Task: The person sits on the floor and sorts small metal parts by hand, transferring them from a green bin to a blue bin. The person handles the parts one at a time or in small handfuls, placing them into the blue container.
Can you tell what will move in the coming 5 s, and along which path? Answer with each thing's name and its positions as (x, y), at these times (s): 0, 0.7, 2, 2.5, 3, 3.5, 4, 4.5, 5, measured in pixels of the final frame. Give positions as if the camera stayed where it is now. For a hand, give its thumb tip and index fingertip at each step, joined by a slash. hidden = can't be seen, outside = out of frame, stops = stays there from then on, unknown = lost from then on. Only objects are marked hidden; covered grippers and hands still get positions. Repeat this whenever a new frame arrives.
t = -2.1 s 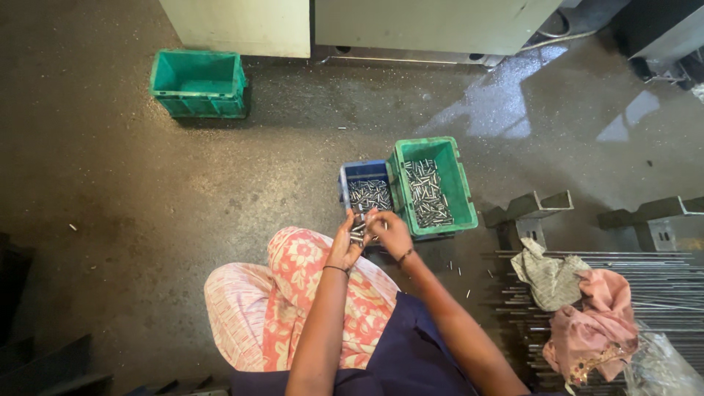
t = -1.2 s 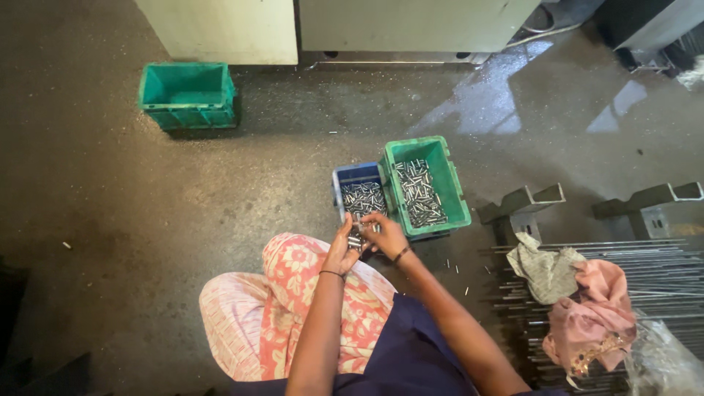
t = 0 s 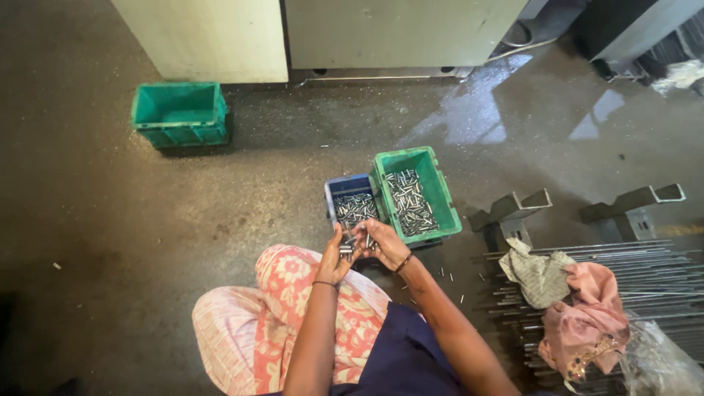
right hand: (370, 226)/(360, 231) (359, 232)/(358, 230) (349, 246)/(354, 246) (359, 234)/(356, 230) (354, 250)/(359, 246) (363, 228)/(360, 225) (358, 242)/(357, 237) (366, 231)/(364, 228) (361, 235)/(358, 232)

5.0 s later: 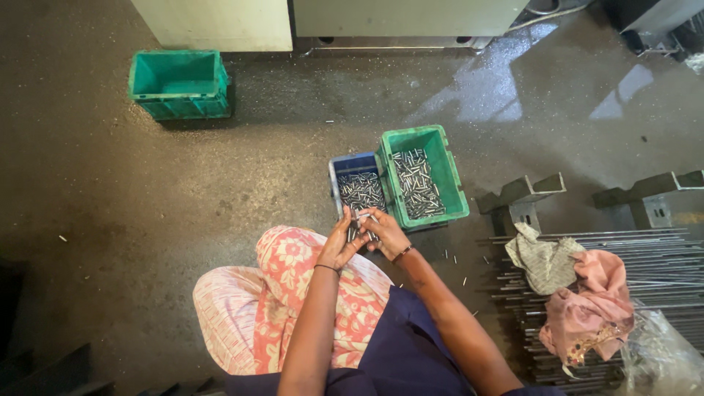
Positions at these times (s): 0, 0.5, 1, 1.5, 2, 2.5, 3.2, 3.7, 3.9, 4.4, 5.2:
right hand: (364, 221)/(361, 218) (367, 212)/(362, 216) (371, 211)/(371, 199) (366, 217)/(360, 209) (365, 216)/(361, 210) (376, 208)/(369, 212) (356, 226)/(366, 214) (369, 217)/(368, 203) (369, 214)/(360, 211) (366, 218)/(363, 217) (347, 238)/(353, 226)

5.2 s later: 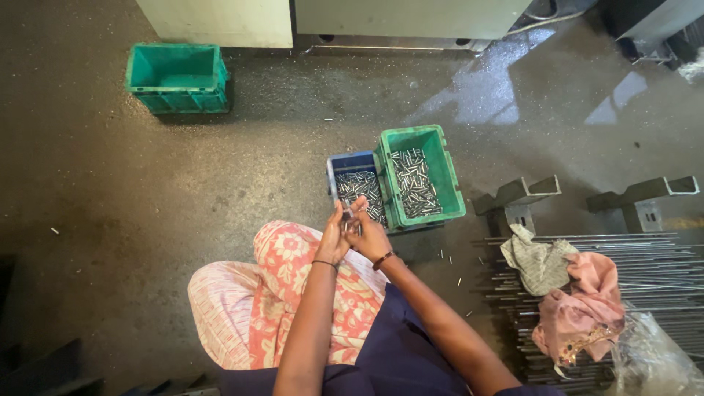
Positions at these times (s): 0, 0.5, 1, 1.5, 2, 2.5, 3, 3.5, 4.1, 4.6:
small flat metal gauge plate: (348, 207) (354, 208) (355, 209) (350, 204) (356, 211) (357, 210) (359, 206) (371, 204) stops
left hand: (337, 201)/(360, 200) (344, 203)/(358, 207) (345, 202)/(357, 208) (334, 205)/(353, 202) (347, 202)/(366, 211) (346, 200)/(362, 205) (350, 197)/(360, 200) (357, 195)/(368, 199) (369, 198)/(374, 198) (365, 197)/(371, 198)
right hand: (347, 233)/(353, 221) (365, 208)/(360, 205) (373, 204)/(363, 207) (350, 223)/(351, 215) (367, 216)/(362, 212) (373, 213)/(366, 214) (393, 182)/(402, 167) (398, 218)/(409, 183) (398, 216)/(407, 191) (399, 204)/(405, 198)

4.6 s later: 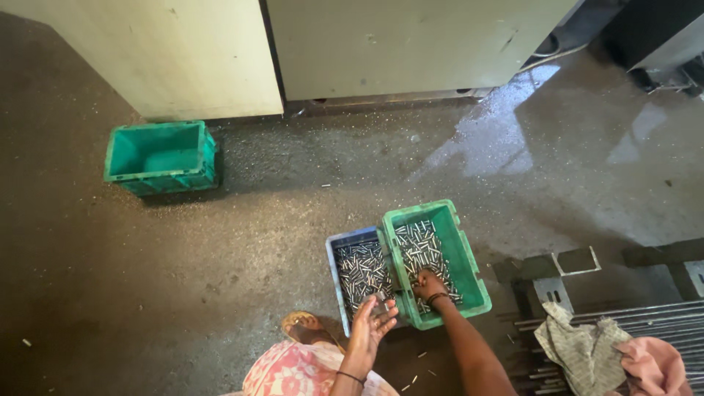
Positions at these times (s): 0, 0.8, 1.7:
small flat metal gauge plate: (378, 305) (351, 309) (360, 319)
handful of small steel pins: (418, 282) (450, 273) (367, 343)
left hand: (370, 301)/(377, 299) (339, 304)/(349, 306) (351, 314)/(360, 313)
right hand: (409, 286)/(416, 279) (459, 256)/(453, 253) (376, 335)/(373, 327)

